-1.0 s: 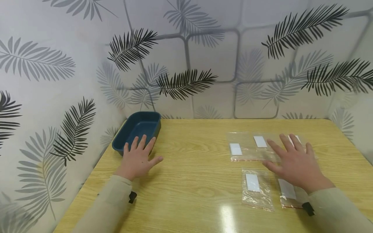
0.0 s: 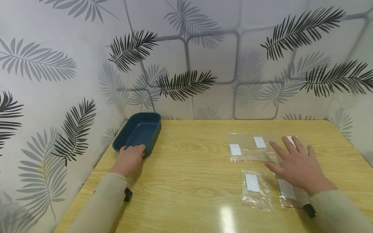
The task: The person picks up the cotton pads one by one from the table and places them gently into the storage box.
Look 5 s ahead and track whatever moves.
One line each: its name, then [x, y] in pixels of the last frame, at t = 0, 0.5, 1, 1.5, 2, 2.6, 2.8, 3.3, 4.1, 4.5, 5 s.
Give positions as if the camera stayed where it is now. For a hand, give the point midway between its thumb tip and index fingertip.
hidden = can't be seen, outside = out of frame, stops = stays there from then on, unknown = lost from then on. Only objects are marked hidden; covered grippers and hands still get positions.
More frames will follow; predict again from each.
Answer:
dark blue storage box: [138, 134] [147, 138] [163, 144] [182, 149] [198, 153] [213, 159] stops
left hand: [149, 151] [159, 156] [176, 164] [195, 171] [211, 174] [226, 182] [227, 183] [220, 159] [192, 145] stops

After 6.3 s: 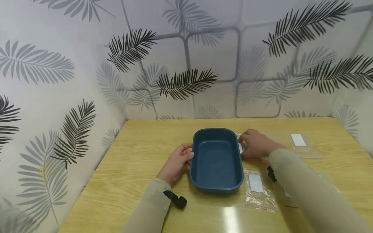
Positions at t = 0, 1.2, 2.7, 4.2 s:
cotton pad in clear bag: [242, 147] [243, 147] [226, 146] [216, 166]
right hand: [237, 146] [236, 146] [223, 146] [229, 152]

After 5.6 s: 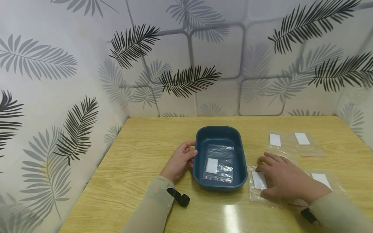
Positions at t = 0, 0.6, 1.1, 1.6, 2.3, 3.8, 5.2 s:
cotton pad in clear bag: [262, 184] [260, 182] [262, 183] [259, 180] [263, 167] [221, 157] [220, 157]
right hand: [252, 176] [253, 173] [254, 177] [254, 174] [258, 163] [221, 136] [268, 137]

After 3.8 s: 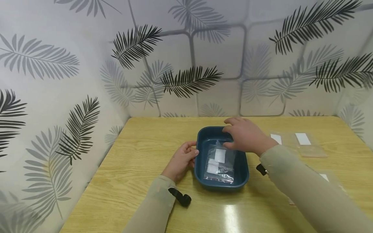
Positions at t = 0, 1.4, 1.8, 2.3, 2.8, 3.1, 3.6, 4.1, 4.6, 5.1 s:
cotton pad in clear bag: [280, 141] [280, 141] [280, 141] [281, 147] [281, 147] [281, 148] [279, 144] [268, 141] [240, 143] [224, 143]
right hand: [222, 136] [269, 138] [280, 141] [278, 143] [279, 142] [280, 144] [278, 140] [267, 136] [243, 137] [229, 137]

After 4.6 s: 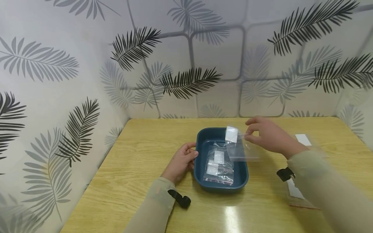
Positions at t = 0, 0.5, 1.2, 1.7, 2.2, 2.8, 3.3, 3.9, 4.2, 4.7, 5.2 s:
cotton pad in clear bag: [239, 144] [223, 144] [220, 161] stops
cotton pad in clear bag: [306, 140] [306, 140] [306, 140] [306, 140] [306, 140] [306, 140] [306, 140] [307, 146] [306, 147] [298, 143] [272, 133]
right hand: [243, 137] [229, 138] [229, 139] [236, 138] [259, 137] [303, 134] [306, 141] [305, 146] [305, 148] [297, 142] [274, 133]

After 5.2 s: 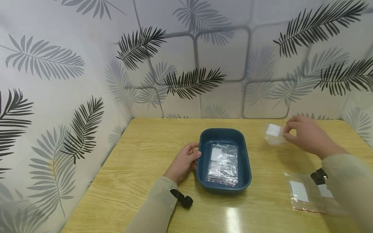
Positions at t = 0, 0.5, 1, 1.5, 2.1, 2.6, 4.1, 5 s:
cotton pad in clear bag: [276, 135] [243, 137] [227, 141] [222, 152] stops
cotton pad in clear bag: [304, 194] [304, 194] [304, 194] [304, 194] [304, 194] [304, 194] [300, 189] [297, 187]
right hand: [278, 135] [249, 136] [233, 137] [231, 140] [237, 144] [254, 154] [290, 183] [284, 183]

